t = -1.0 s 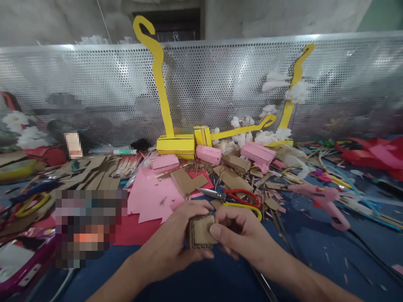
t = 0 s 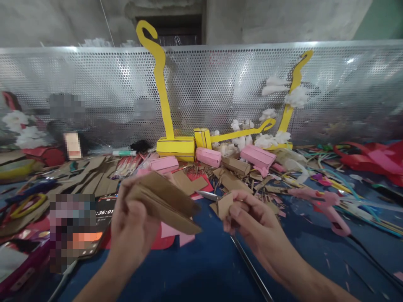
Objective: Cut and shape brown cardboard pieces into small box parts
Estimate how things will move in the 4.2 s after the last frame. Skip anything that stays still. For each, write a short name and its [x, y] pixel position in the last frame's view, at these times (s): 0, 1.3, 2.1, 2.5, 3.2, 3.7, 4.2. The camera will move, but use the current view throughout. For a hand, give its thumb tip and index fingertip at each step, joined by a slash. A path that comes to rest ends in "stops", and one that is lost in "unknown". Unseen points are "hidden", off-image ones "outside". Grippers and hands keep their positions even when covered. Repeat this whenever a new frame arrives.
folded brown cardboard channel: [162, 202] [200, 220] [200, 220] [198, 217] [185, 204] [181, 218] [183, 238]
small brown cardboard square: [224, 206] [211, 222] [210, 223] [218, 212] [217, 207] [207, 237] [207, 237]
metal utility knife: [251, 268] [251, 268] [251, 268] [251, 268] [251, 268] [235, 243] [225, 193]
left hand: [140, 202]/[155, 181] [210, 238]/[206, 208] [211, 242]/[203, 209] [204, 233]/[196, 204] [170, 185]/[177, 183] [191, 201]/[191, 199] [198, 217]/[200, 208]
right hand: [229, 204]/[227, 201] [216, 215]/[227, 232] [216, 218]/[227, 234] [226, 209]/[220, 211] [221, 206]/[223, 200] [248, 255]/[241, 253] [235, 200]/[234, 199]

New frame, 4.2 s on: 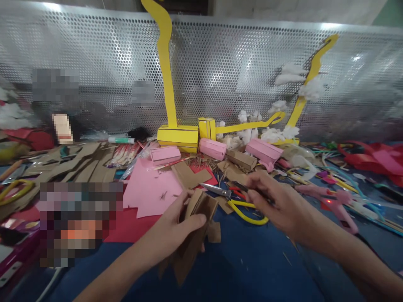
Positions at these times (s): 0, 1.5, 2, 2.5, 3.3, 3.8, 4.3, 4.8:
metal utility knife: [244, 189] [219, 218] [224, 215] [229, 212] [212, 222] [212, 223] stops
left hand: [208, 213]/[207, 202] [184, 218]/[190, 221] [184, 221]/[192, 227] [186, 220]/[193, 225] [181, 224]/[187, 227] [179, 226]/[180, 230] stops
right hand: [248, 196]/[246, 195] [234, 228]/[217, 216] unknown

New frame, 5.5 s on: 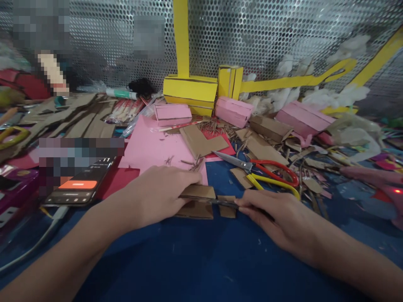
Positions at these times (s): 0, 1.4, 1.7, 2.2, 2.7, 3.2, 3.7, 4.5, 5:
folded brown cardboard channel: [195, 203] [195, 203] [195, 202] [194, 202] [194, 201] [192, 202] [212, 205] stops
metal utility knife: [230, 204] [224, 208] [223, 207] [225, 208] [223, 207] [241, 200] [261, 192] [245, 199] [256, 187]
left hand: [182, 195]/[190, 197] [182, 196]/[191, 198] [181, 196]/[188, 198] [182, 196]/[187, 198] [183, 194]/[185, 197] [184, 195]/[188, 197] [192, 201]/[209, 190] [194, 202]/[213, 201] [199, 199]/[212, 201]
right hand: [244, 206]/[241, 216] [256, 221]/[230, 213] [251, 222]/[229, 212] [253, 222]/[232, 214] [252, 219]/[228, 211] [265, 202]/[243, 193] [234, 203]/[237, 210] [243, 210]/[238, 213] [240, 195]/[246, 204]

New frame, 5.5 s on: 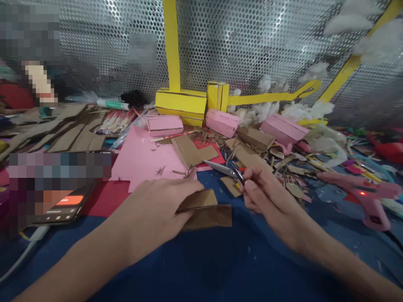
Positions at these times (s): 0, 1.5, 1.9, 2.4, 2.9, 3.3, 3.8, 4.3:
folded brown cardboard channel: [198, 210] [187, 209] stops
metal utility knife: [240, 177] [216, 203] [215, 203] [213, 205] [213, 207] stops
left hand: [185, 203]/[199, 200] [174, 204]/[194, 199] [172, 205]/[185, 208] [173, 205]/[185, 209] [172, 205]/[189, 205] [175, 204]/[192, 203] [174, 204]/[189, 207] [172, 207]/[184, 211]
right hand: [245, 182]/[242, 185] [239, 208]/[216, 210] [234, 205]/[222, 216] [230, 205]/[229, 218] [233, 212]/[221, 218] [234, 214]/[221, 214] [237, 217]/[218, 214] [232, 228]/[218, 228]

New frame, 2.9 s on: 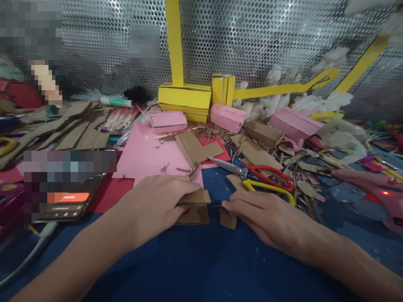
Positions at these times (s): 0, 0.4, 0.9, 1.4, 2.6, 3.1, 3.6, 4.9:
folded brown cardboard channel: [192, 207] [192, 208] [192, 208] [192, 207] [192, 209] [192, 207] [202, 223] [196, 190]
metal utility knife: [219, 206] [218, 207] [218, 207] [218, 208] [219, 210] [254, 238] [237, 268] [257, 215]
left hand: [177, 204]/[194, 203] [180, 202]/[197, 201] [179, 202]/[194, 205] [177, 205]/[189, 210] [182, 202]/[194, 204] [177, 202]/[192, 205] [195, 211]/[205, 216] [191, 183]/[203, 176]
right hand: [240, 212]/[228, 217] [242, 214]/[228, 213] [244, 216]/[224, 213] [239, 228]/[225, 227] [250, 228]/[227, 225] [245, 210]/[232, 211] [227, 230]/[230, 236] [250, 189]/[247, 198]

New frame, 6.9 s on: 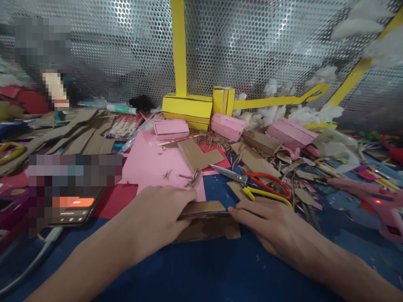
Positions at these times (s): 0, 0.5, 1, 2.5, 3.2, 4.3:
right hand: [248, 218]/[231, 224] [246, 216]/[236, 227] [249, 216]/[238, 228] [250, 217]/[243, 229] [249, 219]/[244, 232] [251, 221]/[249, 236]

